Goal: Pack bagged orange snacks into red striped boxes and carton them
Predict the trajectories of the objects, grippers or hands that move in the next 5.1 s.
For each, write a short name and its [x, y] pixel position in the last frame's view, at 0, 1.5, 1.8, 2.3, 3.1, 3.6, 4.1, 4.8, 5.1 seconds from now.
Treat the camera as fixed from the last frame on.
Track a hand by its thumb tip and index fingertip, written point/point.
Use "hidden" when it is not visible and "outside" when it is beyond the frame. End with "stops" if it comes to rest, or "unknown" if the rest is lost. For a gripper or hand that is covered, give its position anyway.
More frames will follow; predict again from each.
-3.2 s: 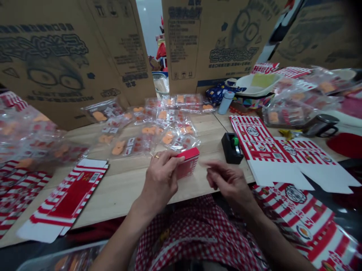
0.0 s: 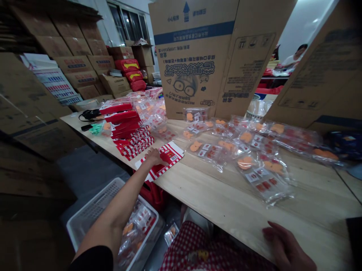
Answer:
red striped snack box: [162, 160] hidden hidden hidden [249, 248] [254, 255] [264, 259] [265, 260] [291, 209]

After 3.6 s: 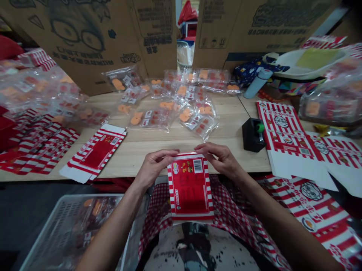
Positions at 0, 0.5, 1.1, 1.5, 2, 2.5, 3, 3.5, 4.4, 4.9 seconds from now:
red striped snack box: [189, 186] [191, 186] [192, 186] [207, 139] [208, 140] [205, 142] [195, 145] [197, 141] [169, 151] [172, 163]
left hand: [175, 156]/[177, 154] [181, 155]/[180, 151] [189, 167]/[192, 158] [193, 137]/[202, 128] [196, 141]/[200, 138] [196, 143]/[201, 142] [194, 150]/[193, 137] [198, 138]/[193, 134] [152, 152]/[143, 144] [185, 148]/[179, 136]
right hand: [203, 155]/[199, 155] [203, 156]/[204, 154] [206, 160]/[202, 162] [262, 135]/[263, 135] [260, 138]/[264, 141] [254, 145]/[255, 150] [201, 143]/[201, 120] [200, 144]/[203, 120] [227, 148]/[225, 141] [203, 115]/[203, 117]

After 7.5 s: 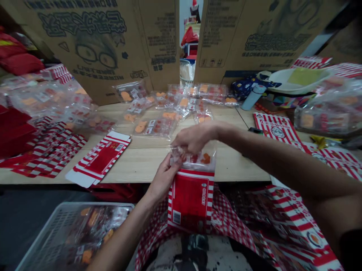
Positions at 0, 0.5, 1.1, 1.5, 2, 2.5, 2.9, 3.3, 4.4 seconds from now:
red striped snack box: [191, 197] [187, 195] [184, 194] [186, 195] [188, 197] [184, 192] [185, 193] [183, 194] [182, 195]
clear bag of orange snacks: [194, 157] [180, 160] [180, 162] hidden hidden hidden hidden hidden hidden
left hand: [182, 158]/[184, 152] [164, 152]/[178, 154] [170, 156]/[173, 160] [173, 168]/[175, 162] [171, 165]/[164, 164] [167, 164]/[167, 168] [168, 164]/[170, 162] [176, 161]/[181, 157] [174, 164]/[178, 159]
right hand: [190, 149]/[183, 151] [190, 156]/[184, 161] [197, 150]/[189, 150] [203, 174]/[197, 169] [200, 173]/[203, 174] [197, 168]/[193, 165] [197, 162]/[192, 157] [193, 166]/[185, 163] [201, 168]/[194, 168]

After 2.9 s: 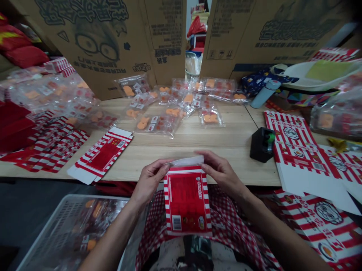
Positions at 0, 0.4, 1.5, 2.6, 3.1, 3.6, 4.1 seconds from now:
red striped snack box: [187, 199] [186, 202] [184, 202] [186, 203] [185, 206] [199, 158] [217, 146]
left hand: [170, 166]/[172, 163] [179, 165]/[184, 159] [177, 168]/[181, 162] [168, 171]/[175, 167] [164, 184]/[175, 178] [192, 155]/[198, 147] [211, 148]/[216, 140]
right hand: [202, 166]/[196, 159] [197, 171]/[188, 166] [206, 173]/[198, 172] [203, 169]/[205, 172] [206, 186]/[205, 189] [250, 150]/[247, 140] [271, 143]/[272, 145]

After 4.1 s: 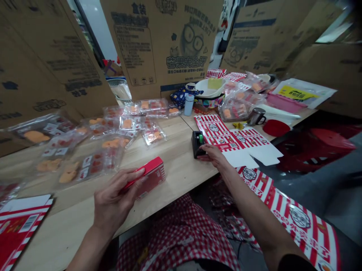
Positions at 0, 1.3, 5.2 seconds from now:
left hand: [142, 182]/[143, 173] [137, 189]/[132, 182] unknown
right hand: [200, 146]/[202, 147] [144, 179]/[145, 159] unknown

